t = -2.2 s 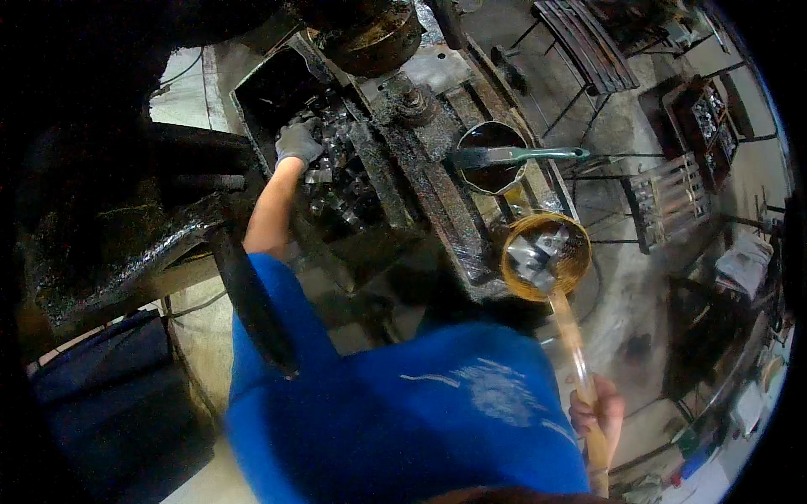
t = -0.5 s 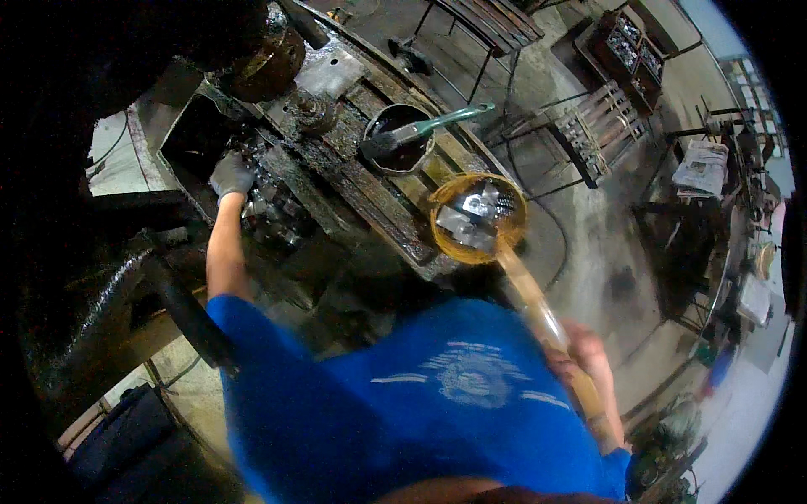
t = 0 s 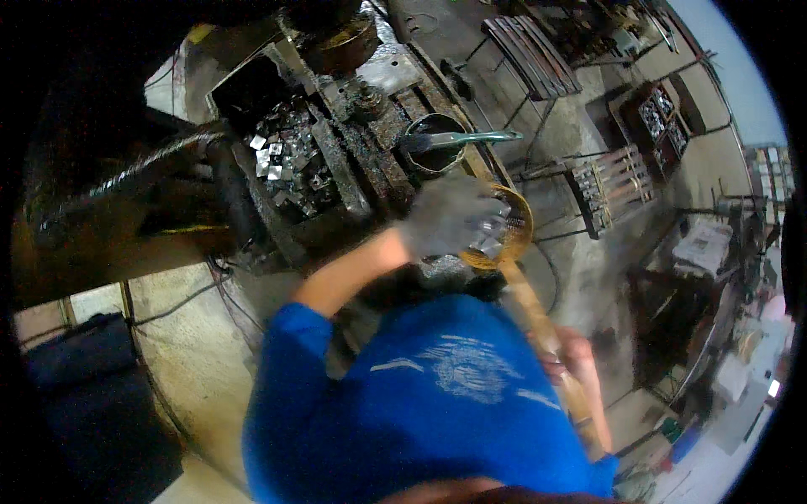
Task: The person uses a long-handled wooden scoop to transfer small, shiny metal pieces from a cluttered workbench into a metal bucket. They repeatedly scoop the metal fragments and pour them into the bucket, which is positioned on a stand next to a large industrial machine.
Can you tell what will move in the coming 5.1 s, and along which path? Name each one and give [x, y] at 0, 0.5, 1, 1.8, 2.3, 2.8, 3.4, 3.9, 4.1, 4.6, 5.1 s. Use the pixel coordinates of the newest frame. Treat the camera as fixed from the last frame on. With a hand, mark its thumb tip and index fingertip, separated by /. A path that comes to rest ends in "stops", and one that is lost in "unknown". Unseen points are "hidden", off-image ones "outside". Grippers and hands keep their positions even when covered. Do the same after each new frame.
bunch of shiny square metal pieces: [492, 229] [489, 223] [490, 223] [491, 222] [493, 225] [490, 221] [492, 223] [500, 225] [514, 224] [493, 223] [493, 221]
left hand: [485, 228]/[496, 213] [368, 147]/[360, 132] [308, 151]/[301, 135] [315, 154]/[300, 139] [311, 158]/[297, 135] [311, 157]/[298, 136] [308, 156]/[301, 139] [477, 234]/[478, 199] [515, 228]/[517, 199] [346, 158]/[335, 139] [296, 164]/[292, 156]

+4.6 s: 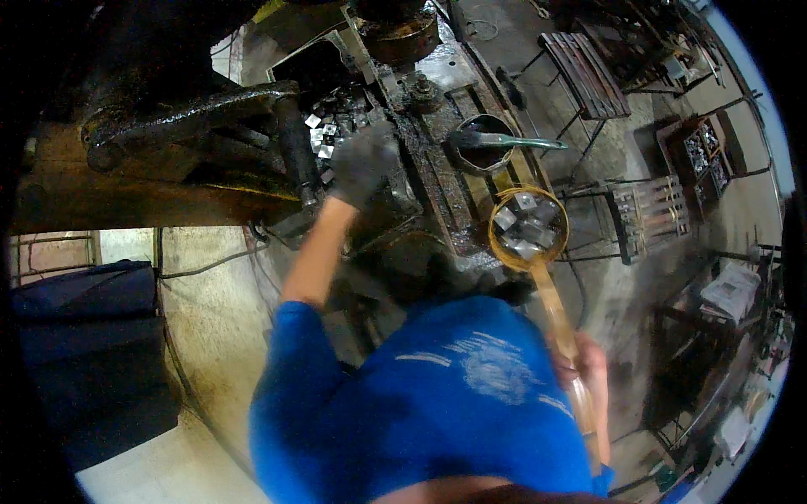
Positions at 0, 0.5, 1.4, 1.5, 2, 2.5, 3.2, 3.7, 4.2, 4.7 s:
yellow strainer scoop with long wooden handle: [538, 270] [538, 268] [544, 269] [544, 267] [543, 270] [549, 273] [553, 273] [555, 277] [547, 269] [540, 268]
bunch of shiny square metal pieces: [527, 226] [527, 224] [531, 223] [530, 223] [531, 224] [539, 225] [561, 239] [519, 204] [536, 224] [530, 225]
left hand: [394, 147]/[385, 129] [344, 151]/[341, 143] [343, 158]/[344, 146] [340, 160]/[342, 147] [366, 164]/[374, 146] [501, 250]/[518, 240] [555, 238]/[577, 219] [569, 225]/[567, 212] [532, 162]/[535, 144] [360, 161]/[355, 147]
right hand: [580, 347]/[555, 338] [582, 351]/[555, 340] [580, 357]/[553, 341] [577, 358]/[551, 342] [576, 355]/[552, 342] [577, 347]/[553, 334] [585, 333]/[559, 329] [590, 330]/[562, 326] [580, 332]/[553, 329] [579, 335]/[549, 333]

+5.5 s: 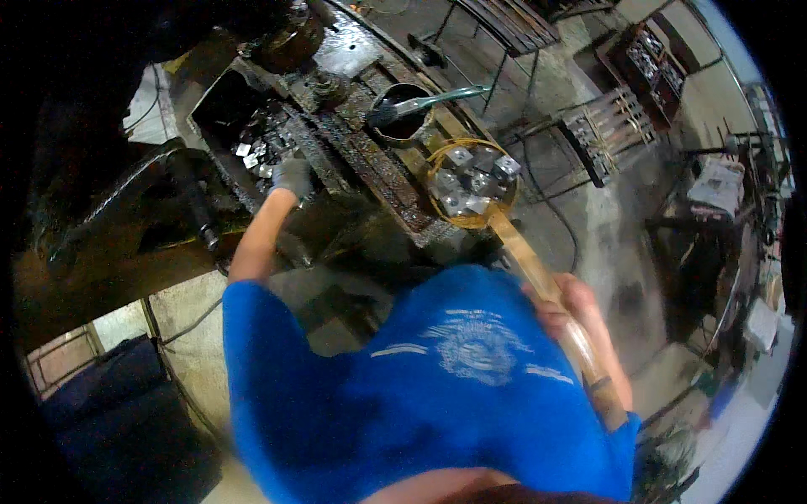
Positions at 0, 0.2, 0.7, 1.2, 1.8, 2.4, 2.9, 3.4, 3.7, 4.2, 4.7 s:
yellow strainer scoop with long wooden handle: [499, 222] [504, 224] [510, 234] [508, 231] [502, 230] [504, 226] [508, 228] [511, 232] [513, 232] [520, 235] [496, 236]
bunch of shiny square metal pieces: [475, 180] [478, 181] [483, 165] [480, 184] [473, 185] [474, 182] [478, 181] [481, 185] [489, 185] [489, 188] [476, 183]
left hand: [305, 179]/[301, 173] [310, 169]/[300, 160] [500, 220]/[495, 202] [486, 263]/[481, 254] [297, 183]/[291, 172] [289, 190]/[287, 182] [293, 189]/[279, 179] [446, 211]/[442, 185] [461, 191]/[468, 158] [510, 236]/[524, 242] [514, 238]/[531, 234]
right hand: [559, 286]/[527, 287] [558, 289]/[528, 288] [558, 286]/[527, 285] [567, 299]/[541, 284] [576, 294]/[541, 280] [574, 294]/[544, 286] [578, 300]/[543, 285] [578, 293]/[545, 284] [577, 294]/[544, 283] [590, 313]/[558, 299] [539, 348]/[523, 325]

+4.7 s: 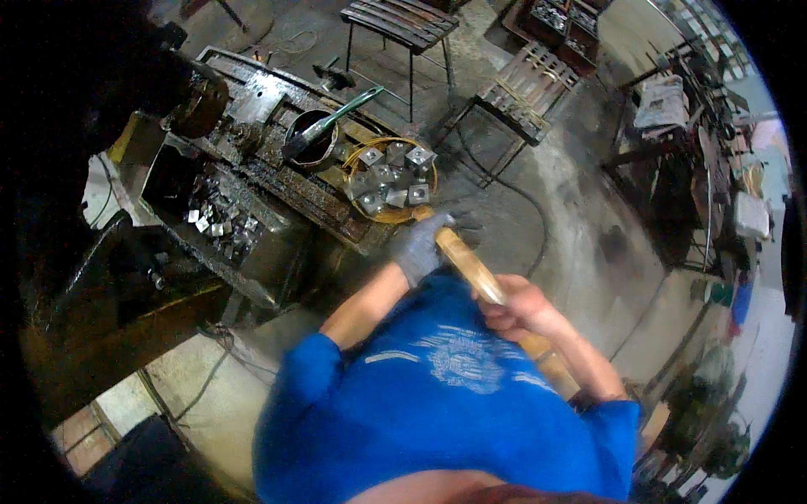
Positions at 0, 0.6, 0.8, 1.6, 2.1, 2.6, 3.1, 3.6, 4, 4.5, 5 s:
yellow strainer scoop with long wooden handle: [426, 219] [525, 284] [575, 312] [536, 395] [497, 387] [486, 376] [492, 385] [491, 370] [485, 392] [494, 373] [492, 373]
bunch of shiny square metal pieces: [391, 176] [532, 224] [599, 265] [561, 397] [521, 386] [514, 382] stops
left hand: [450, 217]/[468, 208] [536, 290]/[547, 290] [570, 316]/[573, 320] [537, 367]/[524, 371] [546, 369]/[548, 366] [540, 385]/[543, 380] [548, 382]/[549, 381] [545, 386]/[545, 387] [544, 383]/[546, 382] [544, 385]/[545, 386] [543, 391]/[545, 388]
right hand: [504, 312]/[480, 295] [529, 405]/[521, 380] [550, 411]/[548, 392] [481, 400]/[491, 395] [468, 393]/[469, 383] [461, 386]/[463, 376] [462, 391]/[464, 385] [462, 383]/[465, 376] [455, 397]/[454, 392] [462, 389]/[470, 379] [464, 388]/[467, 382]

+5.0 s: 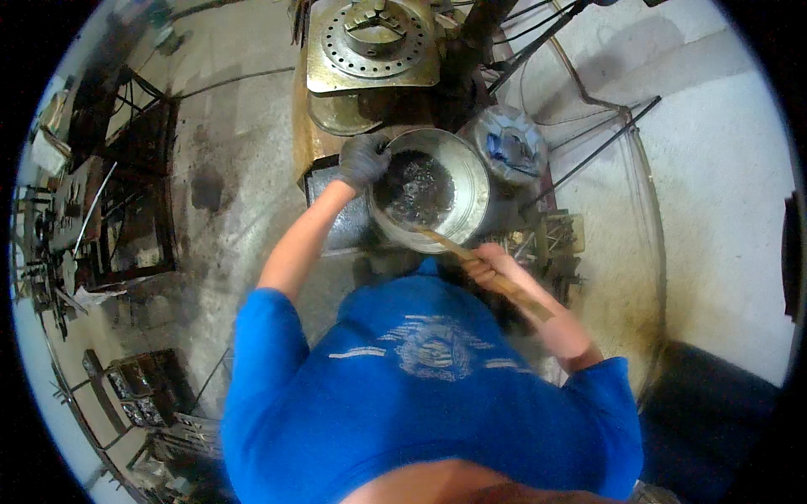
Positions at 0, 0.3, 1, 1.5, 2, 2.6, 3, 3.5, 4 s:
yellow strainer scoop with long wooden handle: [429, 234] [448, 219] [425, 224] [448, 223] [422, 228] [434, 225] [426, 229] [429, 228] [428, 216]
bunch of shiny square metal pieces: [412, 194] [416, 192] [405, 186] [414, 190] [411, 188] [412, 191] [400, 190] [401, 192] [401, 181]
left hand: [397, 147]/[389, 140] [382, 159]/[382, 151] [372, 150]/[363, 149] [381, 162]/[380, 154] [379, 152]/[378, 144] [383, 152]/[384, 142] [379, 149]/[376, 139] [375, 153]/[373, 143] [372, 147]/[369, 140]
right hand: [472, 255]/[462, 258] [480, 259]/[477, 257] [460, 258]/[456, 265] [473, 253]/[470, 254] [457, 249]/[449, 257] [468, 246]/[462, 251] [475, 243]/[458, 244] [470, 249]/[454, 251] [470, 235]/[457, 239]

